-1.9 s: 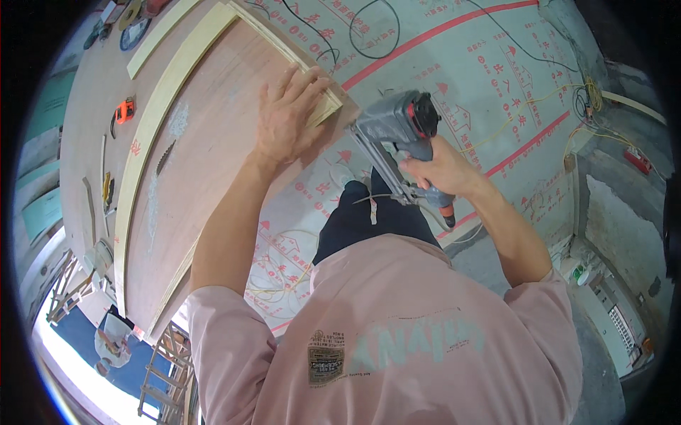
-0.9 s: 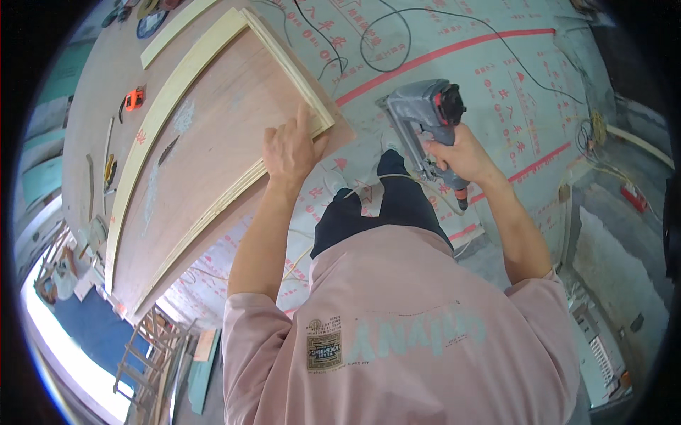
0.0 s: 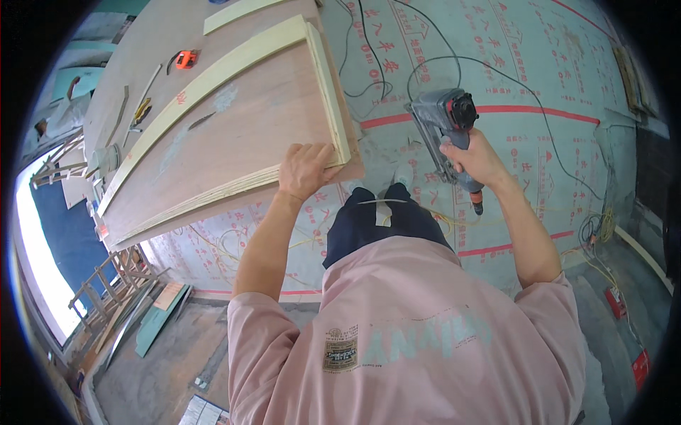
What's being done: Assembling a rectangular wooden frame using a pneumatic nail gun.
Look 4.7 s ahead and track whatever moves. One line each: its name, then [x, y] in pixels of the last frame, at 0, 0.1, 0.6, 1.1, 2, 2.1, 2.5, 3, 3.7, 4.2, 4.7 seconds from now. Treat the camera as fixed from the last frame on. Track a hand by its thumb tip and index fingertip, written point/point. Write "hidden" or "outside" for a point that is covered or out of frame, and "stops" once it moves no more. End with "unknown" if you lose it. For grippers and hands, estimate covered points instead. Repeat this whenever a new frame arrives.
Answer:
grey pneumatic nail gun: [446, 125] [440, 122] [419, 127] [415, 155] [418, 166] [414, 182] [386, 213] [382, 204] [374, 196] [376, 197] [421, 224]
long layered plywood rail: [221, 192] [223, 191] [221, 192] [220, 192] [224, 193] [225, 192] [226, 192] [235, 189] [230, 196] [229, 193] [230, 189]
short plywood end strip: [328, 90] [328, 91] [332, 89] [332, 90] [332, 90] [331, 87] [331, 94] [333, 104] [340, 119] [336, 108] [332, 95]
left hand: [339, 166]/[331, 150] [339, 167]/[331, 150] [352, 167]/[337, 145] [347, 155]/[339, 150] [340, 161]/[352, 132] [341, 160]/[352, 132] [341, 159]/[349, 132] [338, 155]/[345, 134] [336, 138]/[343, 131] [340, 136]/[346, 125] [348, 155]/[330, 136]
right hand: [441, 147]/[449, 144] [436, 146]/[443, 142] [416, 162]/[424, 152] [412, 185]/[418, 171] [423, 203]/[429, 187] [423, 216]/[424, 194] [409, 240]/[413, 218] [403, 216]/[399, 209] [397, 207]/[391, 203] [404, 209]/[396, 205] [428, 247]/[437, 231]

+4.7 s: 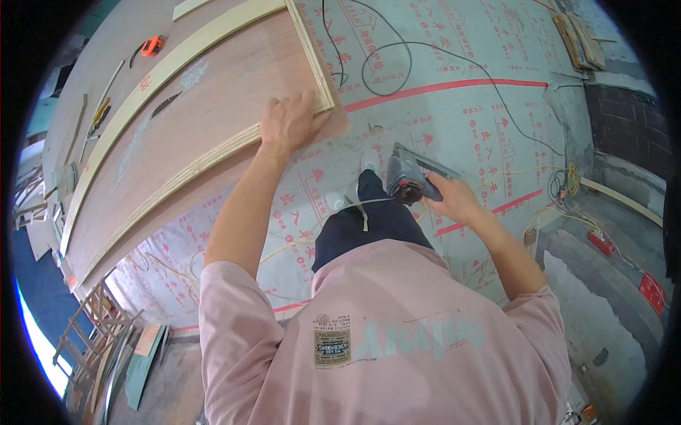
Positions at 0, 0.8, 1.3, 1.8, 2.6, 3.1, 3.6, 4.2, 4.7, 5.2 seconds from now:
grey pneumatic nail gun: [413, 178] [414, 74] [380, 30] outside [317, 0] outside outside outside outside outside
long curved plywood strip: [148, 85] [148, 85] [148, 85] [148, 85] [149, 86] [123, 119] [120, 143] [108, 144] [98, 143] [119, 110]
long layered plywood rail: [200, 165] [189, 171] [188, 176] [135, 176] stops
left hand: [328, 114]/[307, 99] [324, 126]/[313, 109] [323, 137]/[311, 119] [279, 77]/[263, 56] [255, 46]/[259, 26] [203, 81]/[200, 64] [126, 130]/[125, 154] [133, 128]/[130, 151] [132, 122]/[128, 145] [118, 143]/[125, 157]
right hand: [426, 201]/[431, 182] [418, 96]/[417, 79] [381, 47]/[382, 42] [307, 15]/[324, 16] [297, 21]/[314, 25] [298, 12]/[311, 16] [306, 10]/[314, 13] [315, 10]/[322, 11] [318, 9]/[326, 11] [307, 8]/[314, 10]

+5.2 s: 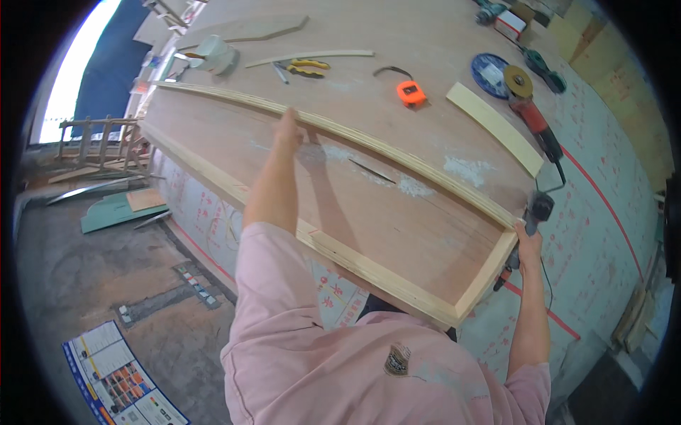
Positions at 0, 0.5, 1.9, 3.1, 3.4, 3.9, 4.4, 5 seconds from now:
grey pneumatic nail gun: [534, 219] [532, 217] [525, 214] [518, 220] [516, 219] [511, 215] [515, 216] [538, 261]
long curved plywood strip: [325, 124] [325, 124] [407, 155] [424, 163] [424, 163] [418, 161] [414, 160] [421, 165]
left hand: [295, 107]/[289, 119] [251, 159]/[217, 169] [482, 215]/[498, 192] [495, 222]/[505, 208] [502, 222]/[502, 211] [501, 216]/[497, 208] stops
right hand: [516, 220]/[516, 219] [513, 221]/[514, 224] [506, 218]/[507, 221] [494, 232]/[499, 227] [493, 233]/[497, 224] [489, 232]/[495, 225] [493, 235]/[500, 225] [531, 271]/[528, 262]

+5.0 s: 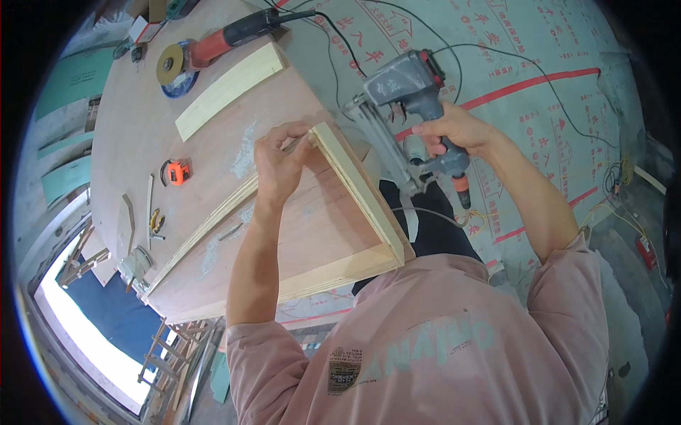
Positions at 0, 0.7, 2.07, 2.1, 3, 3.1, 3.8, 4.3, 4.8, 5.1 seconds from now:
grey pneumatic nail gun: [410, 106] [391, 114] [428, 107] [427, 107] [422, 73] [403, 62] [357, 60] [390, 68] [387, 76] [387, 79]
left hand: [311, 137]/[307, 130] [310, 139]/[304, 132] [315, 134]/[308, 121] [315, 134]/[309, 123] [361, 162]/[320, 135] [359, 164]/[319, 139] [335, 168]/[306, 146] [313, 148]/[321, 125] [320, 161]/[315, 132] [321, 162]/[316, 134]
right hand: [411, 129]/[402, 121] [394, 142]/[377, 138] [426, 136]/[413, 126] [425, 136]/[411, 125] [423, 106]/[429, 97] [408, 96]/[412, 85] [381, 85]/[377, 65] [410, 91]/[414, 80] [408, 100]/[405, 91] [406, 104]/[407, 97]

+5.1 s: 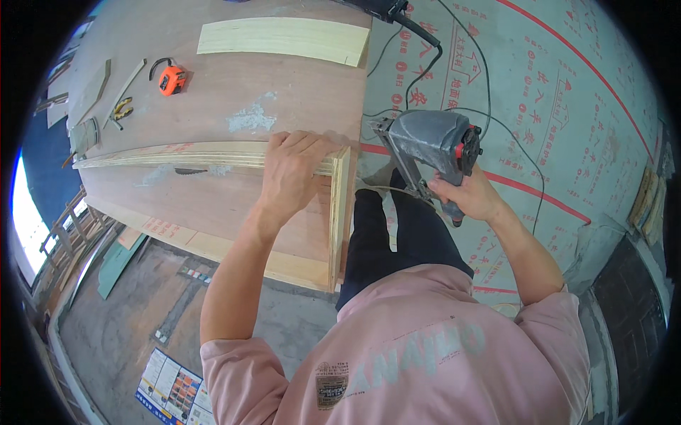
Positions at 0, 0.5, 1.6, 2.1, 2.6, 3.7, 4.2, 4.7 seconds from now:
grey pneumatic nail gun: [433, 149] [427, 157] [417, 189] [407, 184] [405, 184] [448, 295] [415, 303] [394, 301]
long curved plywood strip: [196, 154] [193, 152] [189, 140] [188, 141] [186, 138] [176, 103] stops
long layered plywood rail: [189, 239] [189, 239] [189, 239] [189, 239] [189, 239] [217, 272] [223, 277] [223, 266]
short plywood end strip: [339, 216] [339, 216] [339, 216] [339, 216] [339, 216] [342, 228] [342, 235] [344, 220]
left hand: [320, 172]/[335, 148] [321, 168]/[335, 145] [301, 149]/[301, 134] [304, 149]/[300, 133] [301, 149]/[295, 134] [314, 268]/[326, 262] [322, 269]/[331, 261] [334, 261]/[324, 253]
right hand: [430, 183]/[435, 177] [419, 195]/[426, 194] [400, 215]/[394, 194] [392, 210]/[383, 191] [392, 211]/[386, 200] [431, 297]/[437, 294] [395, 308]/[401, 307] [387, 324]/[401, 305]

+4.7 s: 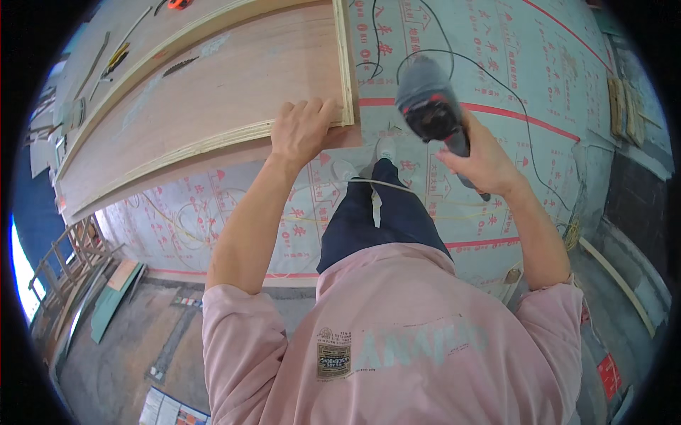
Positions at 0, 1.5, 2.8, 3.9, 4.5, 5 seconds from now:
grey pneumatic nail gun: [434, 108] [377, 169] [419, 141] [412, 143] [403, 142] [406, 143]
long layered plywood rail: [200, 147] [209, 150] [228, 135] [225, 139] stops
left hand: [342, 127]/[329, 111] [327, 118]/[355, 93] [332, 128]/[320, 110] [321, 129]/[314, 104] [314, 98]/[294, 75] [302, 87]/[287, 72]
right hand: [440, 152]/[444, 121] [402, 189]/[397, 181] [414, 163]/[401, 150] [405, 163]/[392, 155] [398, 162]/[383, 154] [400, 167]/[388, 159]

